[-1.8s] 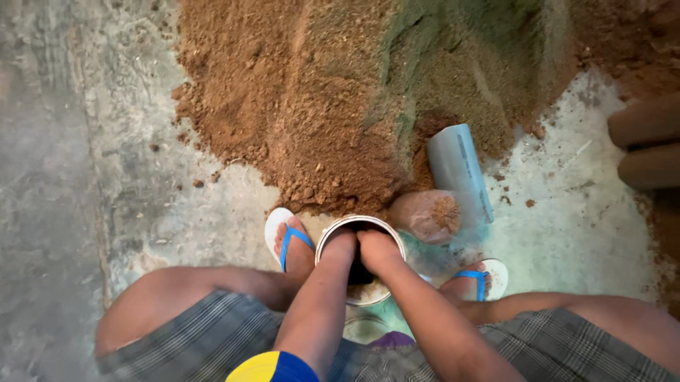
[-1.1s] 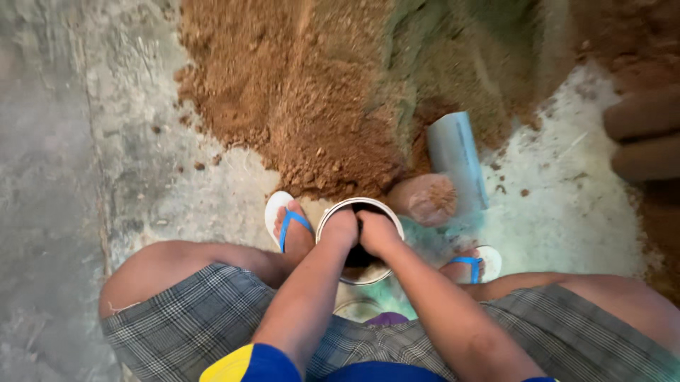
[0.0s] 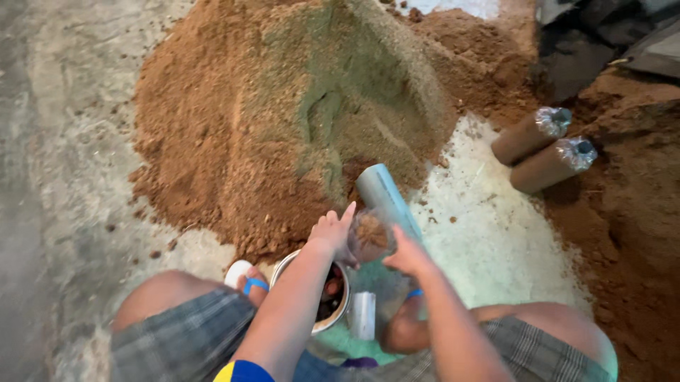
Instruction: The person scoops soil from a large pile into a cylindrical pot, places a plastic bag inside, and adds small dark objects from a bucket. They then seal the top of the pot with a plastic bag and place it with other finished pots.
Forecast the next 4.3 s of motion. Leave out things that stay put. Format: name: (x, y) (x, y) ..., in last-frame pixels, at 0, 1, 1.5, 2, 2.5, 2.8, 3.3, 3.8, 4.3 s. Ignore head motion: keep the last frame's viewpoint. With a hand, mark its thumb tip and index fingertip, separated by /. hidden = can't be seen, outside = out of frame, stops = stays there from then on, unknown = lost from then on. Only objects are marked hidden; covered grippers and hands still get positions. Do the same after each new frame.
left hand: (360, 267)/(351, 202) (378, 242)/(372, 230) (377, 237)/(371, 230) (378, 235)/(376, 225) (377, 239)/(371, 227) (377, 234)/(374, 227) (376, 230)/(373, 227) (374, 233)/(376, 212) (375, 237)/(375, 221)
right hand: (383, 262)/(393, 229) (373, 242)/(374, 239) (383, 238)/(386, 218) (376, 241)/(377, 219) (372, 235)/(378, 221) (368, 231)/(378, 223) (372, 232)/(376, 216) (373, 233)/(376, 219) (377, 224)/(380, 223)

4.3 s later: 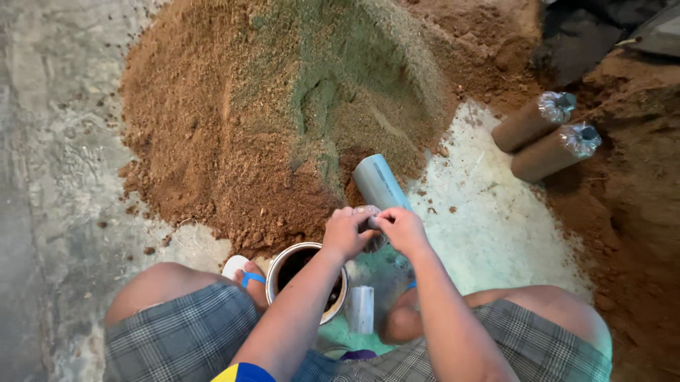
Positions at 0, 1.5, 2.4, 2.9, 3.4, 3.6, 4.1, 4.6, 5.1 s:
right hand: (376, 219)/(378, 218) (364, 227)/(369, 231) (372, 225)/(369, 224) (367, 224)/(373, 226) (367, 227)/(370, 229) (360, 231)/(371, 213) (367, 222)/(371, 224) (377, 221)/(375, 221) (377, 228)/(380, 219)

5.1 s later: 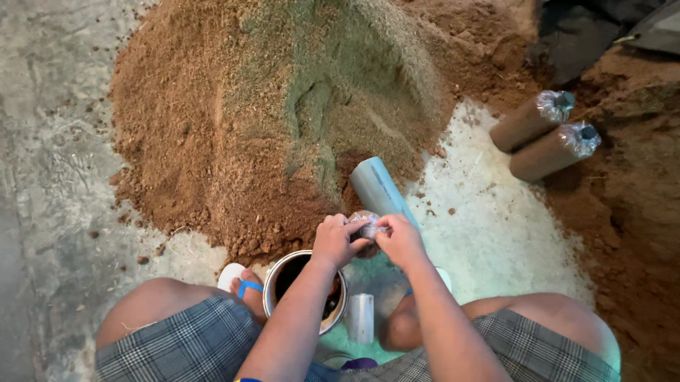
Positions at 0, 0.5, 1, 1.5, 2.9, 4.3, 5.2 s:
left hand: (366, 243)/(367, 224) (367, 243)/(365, 225) (369, 243)/(367, 225) (371, 244)/(367, 226) (376, 236)/(372, 220) (365, 217)/(365, 220) (374, 232)/(373, 219)
right hand: (375, 234)/(378, 225) (375, 240)/(373, 227) (373, 248)/(376, 254) (365, 243)/(369, 234) (364, 243)/(364, 235) (366, 236)/(371, 222) (370, 238)/(372, 215)

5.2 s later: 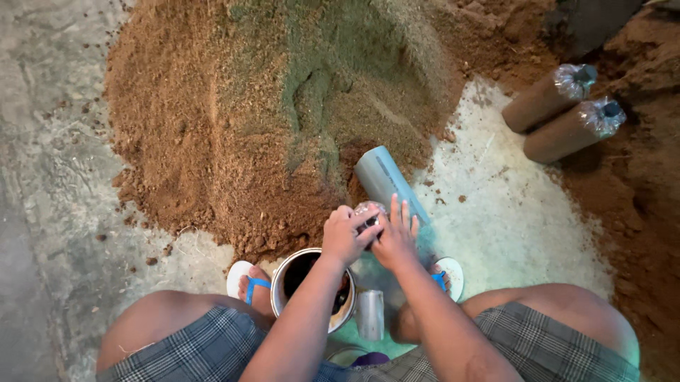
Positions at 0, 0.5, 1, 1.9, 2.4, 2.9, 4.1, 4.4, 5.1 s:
soil-filled clear plastic bag: (369, 222) (367, 224) (368, 225) (368, 227) (370, 228) (368, 227) (383, 208) stops
small dark plastic neck ring: (370, 221) (371, 224) (370, 220) (370, 222) (370, 223) (368, 223) (388, 191) stops
left hand: (377, 228)/(376, 214) (367, 229)/(369, 217) (368, 245)/(370, 210) (371, 230)/(372, 215) (369, 234)/(370, 214) (369, 235)/(368, 214) (392, 208)/(385, 177) stops
right hand: (373, 233)/(375, 208) (364, 232)/(365, 209) (363, 228)/(366, 205) (372, 225)/(371, 218) (372, 227)/(371, 216) (363, 254)/(374, 212) (369, 237)/(392, 180) (365, 236)/(391, 177) (363, 239)/(389, 180)

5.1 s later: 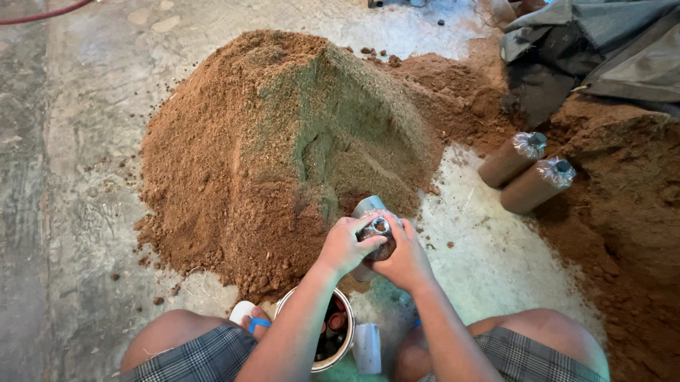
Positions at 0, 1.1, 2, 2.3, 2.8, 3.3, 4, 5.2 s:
soil-filled clear plastic bag: (376, 240) (361, 233) (364, 239) (366, 241) (361, 237) (366, 241) stops
small dark plastic neck ring: (380, 226) (365, 217) (366, 226) (371, 234) (369, 228) hidden hidden hidden
small black plastic cap: hidden hidden hidden (358, 244) (346, 229) (367, 230) hidden hidden
left hand: (384, 240)/(377, 214) (370, 229)/(363, 212) (366, 238)/(361, 220) (368, 247)/(367, 227) (356, 229)/(342, 212) (377, 231)/(373, 216) (371, 226)/(370, 215) (371, 225)/(356, 221)
right hand: (363, 263)/(384, 215) (361, 247)/(371, 213) (364, 229)/(373, 222) (364, 240)/(373, 228) (364, 235)/(373, 222) (374, 234)/(373, 223) (368, 223)/(375, 221) (374, 222)/(383, 224)

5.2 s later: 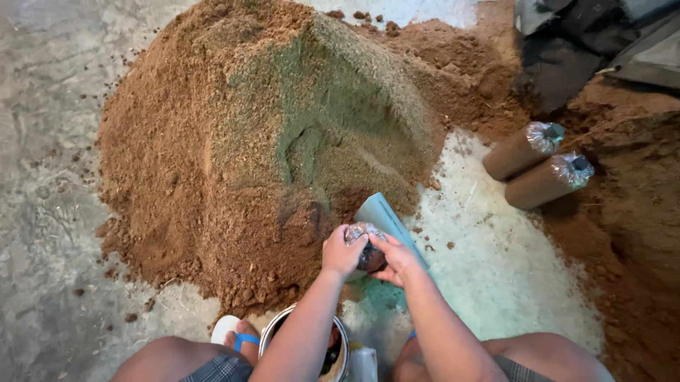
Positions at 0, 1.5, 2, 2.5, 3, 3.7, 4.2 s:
soil-filled clear plastic bag: (365, 247) (550, 242) (521, 248) (563, 228) (618, 207) (624, 224) (624, 224)
small black plastic cap: hidden (596, 238) (549, 238) (597, 216) (658, 191) (672, 212) (672, 212)
left hand: (366, 236)/(349, 227) (538, 230)/(490, 227) (502, 250)/(465, 243) (528, 238)/(508, 232) (581, 223)/(550, 214) (541, 233)/(533, 222) (453, 243)/(452, 238)
right hand: (369, 231)/(378, 230) (522, 226)/(520, 235) (493, 270)/(481, 272) (532, 251)/(534, 246) (591, 222)/(593, 228) (561, 245)/(532, 251) (454, 255)/(447, 248)

